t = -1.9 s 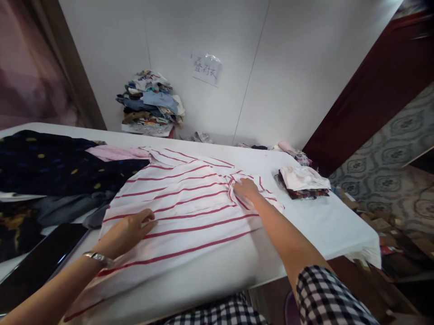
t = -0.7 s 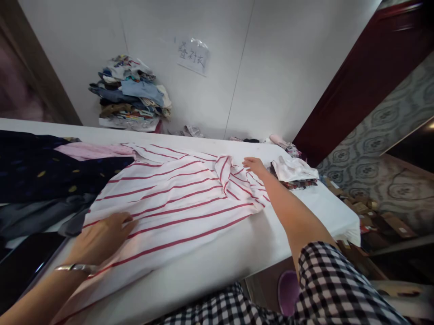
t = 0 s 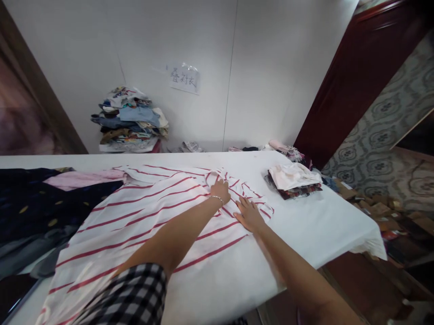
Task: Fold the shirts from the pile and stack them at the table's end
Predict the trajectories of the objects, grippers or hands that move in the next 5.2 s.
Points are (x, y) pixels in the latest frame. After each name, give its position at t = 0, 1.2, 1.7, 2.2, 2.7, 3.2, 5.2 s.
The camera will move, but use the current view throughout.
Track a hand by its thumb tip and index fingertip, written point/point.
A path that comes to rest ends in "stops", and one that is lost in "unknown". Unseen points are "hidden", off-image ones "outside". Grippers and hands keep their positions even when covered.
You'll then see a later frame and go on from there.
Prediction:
white shirt with red stripes: (159, 215) (183, 223) (184, 217) (176, 234) (164, 235) (164, 232) (163, 227)
left hand: (229, 193)/(227, 185) (188, 168)/(189, 168) unknown
right hand: (235, 213)/(235, 202) (236, 213)/(235, 202) (236, 213)/(236, 201) (238, 212)/(242, 195) (249, 206)/(244, 202) (258, 223)/(250, 225) (277, 210)/(271, 207)

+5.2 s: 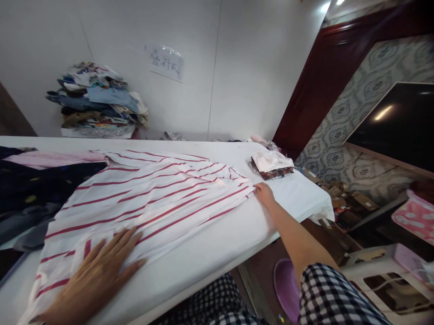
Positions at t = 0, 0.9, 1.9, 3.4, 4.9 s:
white shirt with red stripes: (156, 203) (165, 206) (177, 205) (169, 214) (170, 212)
left hand: (130, 261)/(142, 234) (135, 246)/(139, 231) unknown
right hand: (258, 189)/(253, 187) (234, 192)/(232, 185) (233, 193)/(232, 185) (219, 181)/(219, 178) (293, 169)/(303, 159)

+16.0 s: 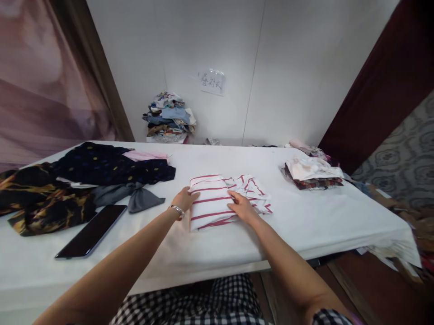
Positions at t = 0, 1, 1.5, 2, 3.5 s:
white shirt with red stripes: (225, 199) (227, 201) (221, 192) (215, 198) (211, 214)
right hand: (229, 205)/(227, 192) (246, 215)/(242, 217) (240, 191)/(241, 195) (243, 211)/(238, 207) (240, 214)/(240, 202)

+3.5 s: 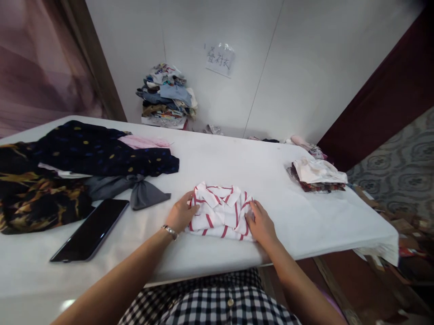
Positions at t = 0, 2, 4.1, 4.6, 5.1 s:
white shirt with red stripes: (220, 213) (217, 196) (328, 163) (315, 166) (302, 169)
left hand: (196, 205)/(195, 192) (199, 201)/(188, 182) unknown
right hand: (249, 215)/(249, 201) (227, 199)/(223, 200) (308, 176)/(310, 167) unknown

